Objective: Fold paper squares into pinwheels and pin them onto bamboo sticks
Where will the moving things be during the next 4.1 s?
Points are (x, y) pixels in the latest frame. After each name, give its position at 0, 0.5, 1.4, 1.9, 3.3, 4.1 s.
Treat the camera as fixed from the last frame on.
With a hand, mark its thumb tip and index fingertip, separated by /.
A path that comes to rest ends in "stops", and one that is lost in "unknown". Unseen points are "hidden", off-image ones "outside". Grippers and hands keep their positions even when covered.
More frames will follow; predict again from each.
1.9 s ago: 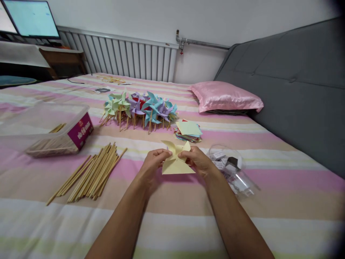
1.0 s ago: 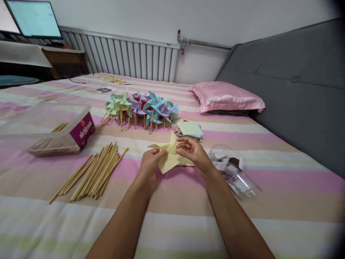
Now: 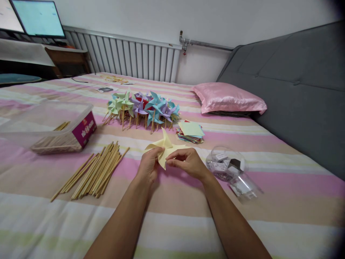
left hand: (165, 149)/(163, 150) (166, 148)/(165, 149) (173, 149)/(171, 149) (169, 148)/(168, 150) (164, 146)/(162, 148) (164, 146)/(162, 148)
right hand: (168, 163)/(166, 161) (169, 151)/(169, 152) (173, 148)/(173, 149) (172, 148)/(172, 151) (260, 204)/(254, 197) (250, 189)/(246, 187)

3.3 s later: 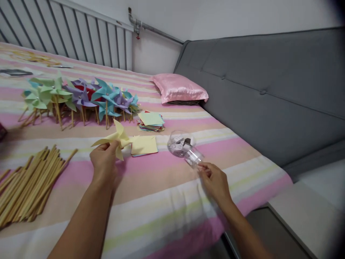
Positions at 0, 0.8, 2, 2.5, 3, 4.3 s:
yellow paper pinwheel: (117, 140) (118, 141) (110, 140) (109, 141) (110, 141) (112, 141)
left hand: (120, 142)/(118, 145) (120, 143)/(119, 145) (110, 142)/(111, 145) (109, 143)/(108, 148) (111, 143)/(111, 146) (113, 142)/(113, 146)
right hand: (201, 169)/(198, 166) (197, 161)/(195, 161) (136, 149)/(136, 151) (131, 161)/(122, 165) (133, 166)/(127, 167) (131, 164)/(128, 169)

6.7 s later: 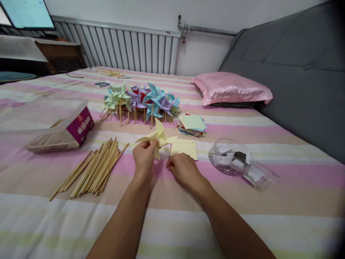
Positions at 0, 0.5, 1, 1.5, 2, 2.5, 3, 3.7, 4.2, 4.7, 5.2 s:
yellow paper pinwheel: (158, 138) (165, 139) (172, 139) (173, 138) (173, 139) (174, 138) (176, 140) (176, 140) (176, 140) (178, 141) (178, 142)
left hand: (159, 140)/(158, 143) (166, 141)/(165, 144) (172, 143)/(166, 152) (174, 145)/(166, 154) (176, 145)/(164, 156) (175, 145)/(170, 153) (176, 147)/(173, 151) (176, 146)/(172, 147) (176, 146)/(174, 142) (177, 149)/(175, 145) (177, 148)/(173, 152)
right hand: (174, 167)/(167, 169) (175, 151)/(172, 150) (174, 145)/(173, 143) (174, 146)/(174, 144) (175, 144)/(175, 143) (173, 144)/(180, 135) (175, 145)/(173, 145) (175, 144)/(173, 144) (175, 145)/(173, 145) (175, 146)/(174, 144) (176, 146)/(176, 147)

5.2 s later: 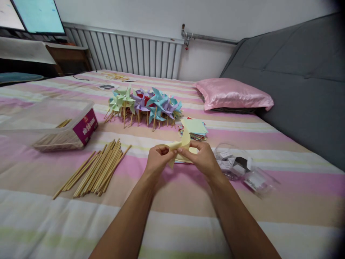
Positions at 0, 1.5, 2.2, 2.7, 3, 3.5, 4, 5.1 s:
yellow paper pinwheel: (181, 145) (185, 145) (187, 143) (188, 142) (187, 143) (192, 149) stops
bamboo stick: (120, 160) hidden (144, 141) (157, 156) (154, 157) (172, 133) (182, 143) hidden
left hand: (180, 151)/(176, 154) (144, 151)/(134, 151) (163, 151)/(161, 146) (160, 151)/(153, 157) (156, 156)/(152, 160) (170, 145)/(169, 142) (175, 153)/(174, 148) (175, 152)/(176, 155)
right hand: (179, 149)/(179, 150) (183, 146)/(183, 143) (186, 144)/(185, 140) (188, 142)/(187, 138) (187, 143)/(186, 139) (193, 151)/(190, 147) (196, 150)/(194, 148) (195, 148)/(195, 147)

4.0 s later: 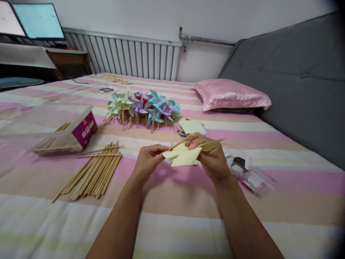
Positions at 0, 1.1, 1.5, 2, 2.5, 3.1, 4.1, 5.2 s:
yellow paper pinwheel: (187, 151) (187, 151) (187, 151) (186, 151) (182, 152) (183, 153) (185, 150) (193, 133)
left hand: (172, 155)/(171, 150) (173, 154)/(173, 156) (173, 154)/(172, 156) (172, 154)/(171, 155) (173, 154)/(172, 154) (172, 156)/(170, 154) (174, 154)/(172, 154) (181, 153)/(182, 158)
right hand: (191, 152)/(190, 150) (191, 150)/(191, 148) (193, 149)/(190, 148) (191, 149)/(191, 147) (188, 151)/(187, 149) (187, 151)/(187, 150) (188, 148)/(190, 148) (195, 134)/(202, 128)

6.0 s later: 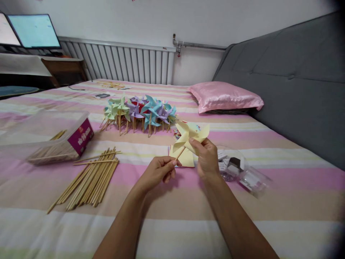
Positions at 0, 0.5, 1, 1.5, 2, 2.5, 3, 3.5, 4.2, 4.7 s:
yellow paper pinwheel: (190, 138) (175, 128) (176, 129) (178, 130) (183, 133) (183, 133) (187, 135) (192, 142) (183, 132) (172, 127)
bamboo stick: (180, 154) (168, 148) (169, 148) (170, 142) (178, 142) (179, 141) (181, 143) (185, 150) (177, 140) (168, 150)
left hand: (179, 161)/(181, 168) (169, 152)/(172, 158) (170, 152)/(173, 158) (168, 152)/(169, 152) (172, 155)/(172, 156) (174, 156)/(174, 161) (171, 155)/(171, 156) (173, 158)/(174, 160) (170, 154)/(171, 155) (170, 152)/(175, 158)
right hand: (190, 138)/(191, 134) (193, 134)/(189, 133) (187, 139)/(187, 144) (188, 138)/(190, 135) (187, 139)/(188, 137) (186, 139)/(188, 138) (198, 134)/(198, 130) (203, 133)/(202, 138) (197, 134)/(196, 137) (185, 137)/(185, 136)

